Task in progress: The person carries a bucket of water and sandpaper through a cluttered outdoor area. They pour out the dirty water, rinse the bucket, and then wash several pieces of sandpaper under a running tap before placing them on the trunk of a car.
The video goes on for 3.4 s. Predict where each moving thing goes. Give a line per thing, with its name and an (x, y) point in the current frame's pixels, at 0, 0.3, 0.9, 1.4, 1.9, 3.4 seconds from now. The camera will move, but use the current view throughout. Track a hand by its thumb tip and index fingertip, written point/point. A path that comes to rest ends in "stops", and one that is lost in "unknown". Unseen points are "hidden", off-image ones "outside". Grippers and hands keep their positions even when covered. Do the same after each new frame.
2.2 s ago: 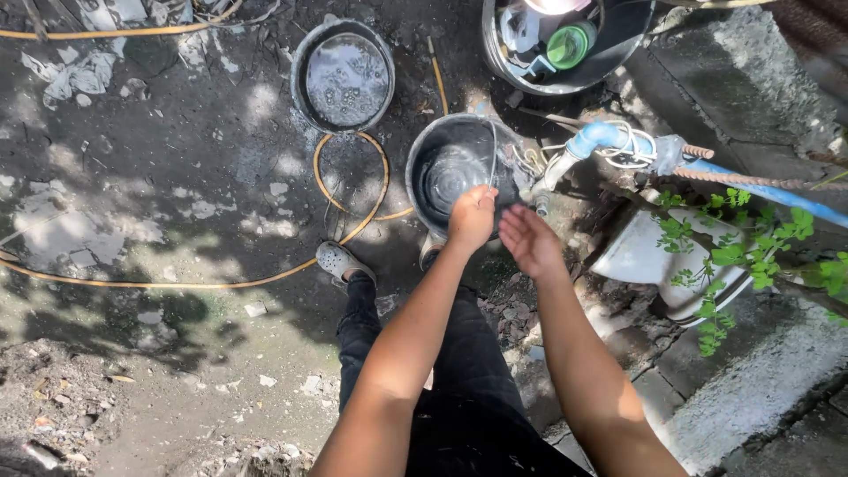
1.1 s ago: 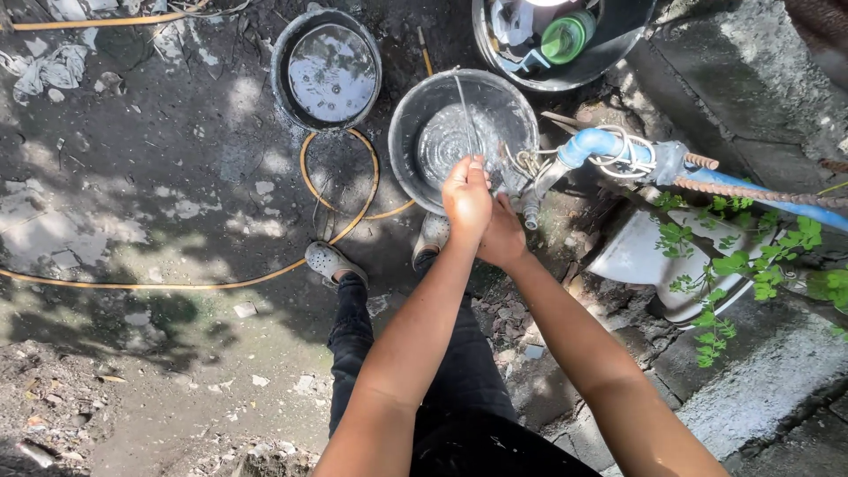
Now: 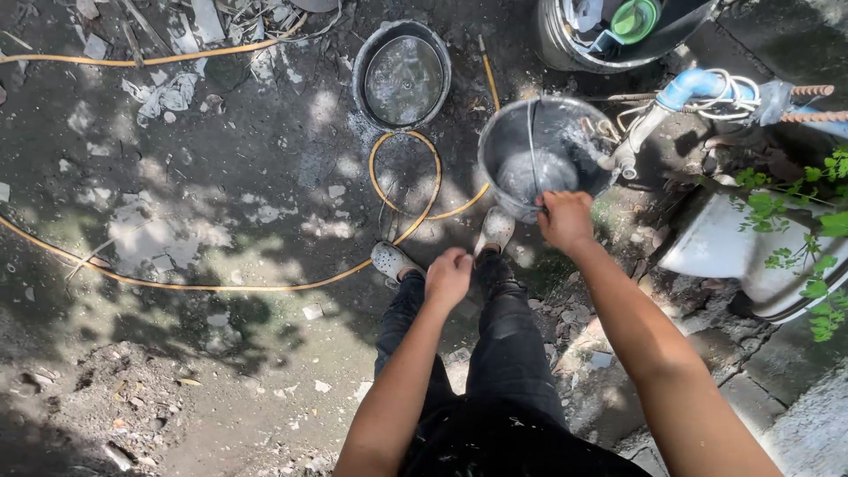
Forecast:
dark plastic bucket with wire handle: (546, 156) (533, 150) (521, 136) (561, 145) (534, 141) (388, 141)
left hand: (471, 257)/(465, 254) (467, 307)/(461, 303) (460, 307)/(453, 305) (475, 312)/(470, 310) (459, 312)/(454, 312) (459, 237)/(441, 217)
right hand: (540, 221)/(541, 210) (528, 210)/(529, 197) (541, 168)/(544, 158) (555, 190)/(561, 182) (550, 189)/(550, 174) (444, 187)/(449, 167)

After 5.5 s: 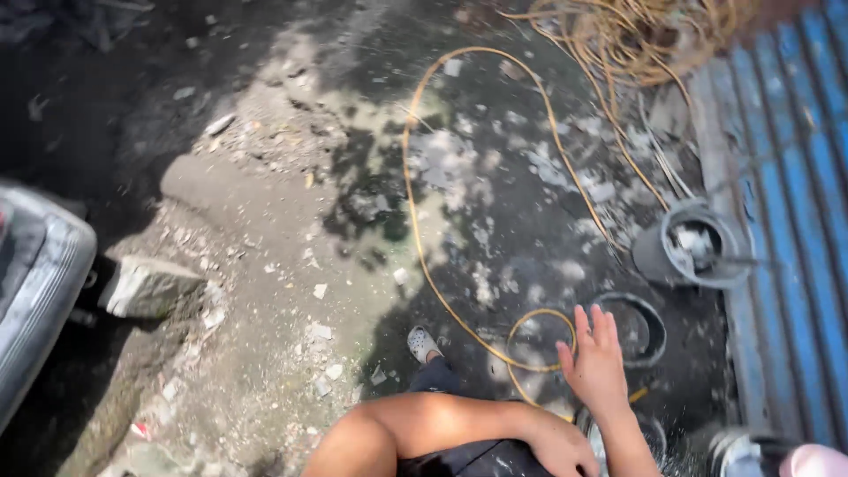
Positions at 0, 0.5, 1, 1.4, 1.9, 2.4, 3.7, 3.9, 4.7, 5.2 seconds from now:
right hand: (560, 347)/(579, 309) (423, 286)/(417, 258) (307, 263)/(289, 248) (279, 187)/(267, 180) (215, 178)/(199, 174) (65, 169)/(50, 170) outside outside outside outside

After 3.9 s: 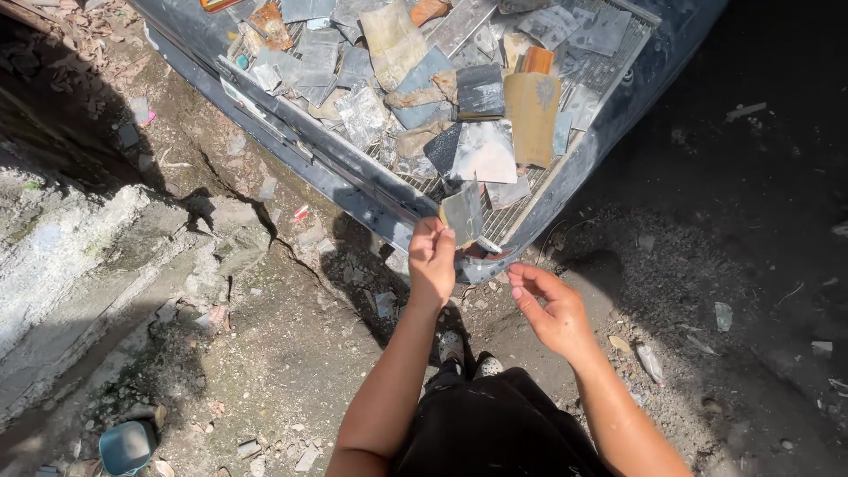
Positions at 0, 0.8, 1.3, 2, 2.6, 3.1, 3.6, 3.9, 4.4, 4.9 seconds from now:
folded grey sandpaper with yellow backing: (461, 215) (489, 263) (483, 257) (469, 264) (454, 277) (283, 293) (351, 316) (451, 302) (475, 296) (454, 253)
left hand: (450, 232)/(447, 232) (458, 257)/(467, 257) (445, 241)/(460, 242) (424, 237)/(436, 234) (431, 255)/(443, 254) (289, 303)/(286, 316) (336, 301)/(341, 299) (405, 272)/(423, 269) (443, 295)/(456, 284) (440, 264)/(442, 256)
right hand: (514, 293)/(512, 270) (516, 264)/(515, 256) (521, 264)/(527, 262) (511, 299)/(517, 294) (512, 304)/(516, 284) (483, 322)/(483, 305) (475, 326)/(472, 307) (499, 262)/(484, 252) (500, 278)/(491, 254) (507, 185)/(530, 168)

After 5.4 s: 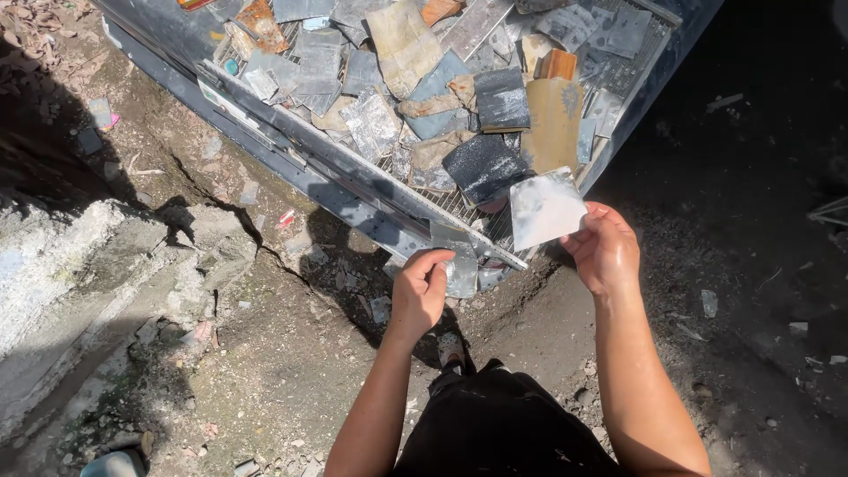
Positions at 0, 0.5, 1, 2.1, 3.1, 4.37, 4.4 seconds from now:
folded grey sandpaper with yellow backing: (454, 262) (436, 276) (437, 271) (485, 336) (462, 449) outside outside
white sandpaper sheet: (546, 209) (508, 206) (496, 270) (575, 314) (504, 439) outside outside
dark grey streaked sandpaper: (501, 99) (501, 99) (455, 170) (498, 366) (477, 462) outside outside
left hand: (444, 265)/(451, 254) (427, 275)/(429, 266) (425, 272)/(429, 263) (484, 356)/(479, 362) (464, 449)/(469, 437) outside outside
right hand: (588, 215)/(580, 205) (521, 165)/(520, 147) (497, 239)/(467, 207) (598, 319)/(597, 293) (518, 401)/(500, 384) outside outside

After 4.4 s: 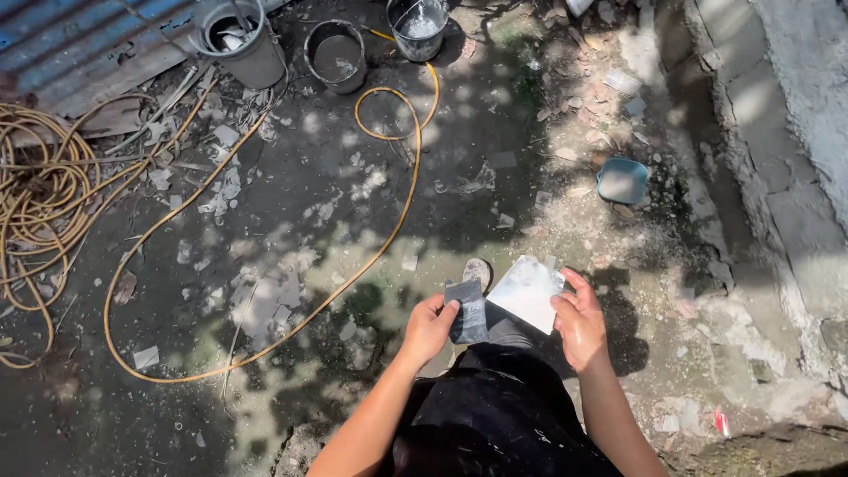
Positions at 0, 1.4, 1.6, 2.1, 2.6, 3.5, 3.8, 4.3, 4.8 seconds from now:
folded grey sandpaper with yellow backing: (465, 307) outside outside outside outside hidden hidden hidden hidden
white sandpaper sheet: (529, 293) outside outside outside outside hidden hidden hidden hidden
dark grey streaked sandpaper: (469, 321) outside outside outside outside hidden hidden hidden hidden
left hand: (456, 303)/(463, 303) outside outside outside outside outside/(449, 14) (430, 57)/(429, 71) (454, 171)/(454, 184) (480, 276)/(484, 284)
right hand: (553, 301)/(562, 272) outside outside outside outside outside (397, 25)/(396, 28) (408, 141)/(400, 153) (435, 265)/(431, 279)

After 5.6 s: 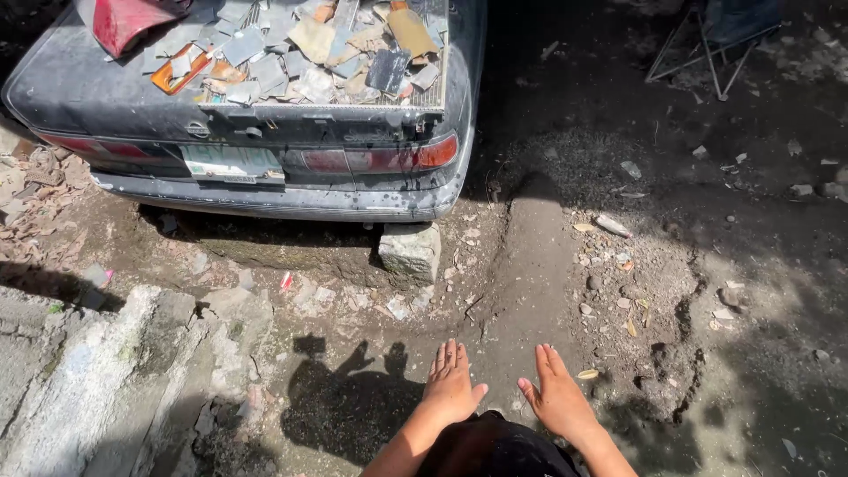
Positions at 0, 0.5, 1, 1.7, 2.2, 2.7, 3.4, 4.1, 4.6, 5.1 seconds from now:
beige rag: (363, 44) (363, 44) (363, 44) (368, 42) outside outside (452, 170) (435, 244) (419, 381) outside
left hand: (483, 388)/(455, 345) (462, 257)/(439, 235) (436, 122)/(424, 119) (367, 44)/(364, 43) outside outside (427, 176)/(431, 163) (413, 254)/(421, 243) (409, 374)/(400, 382) outside
right hand: (521, 380)/(543, 345) (465, 237)/(473, 210) (496, 161)/(484, 154) (506, 131)/(496, 132) (489, 136)/(480, 134) (460, 30)/(432, 42) (438, 160)/(441, 156) (414, 235)/(396, 255) (420, 375)/(410, 382) outside

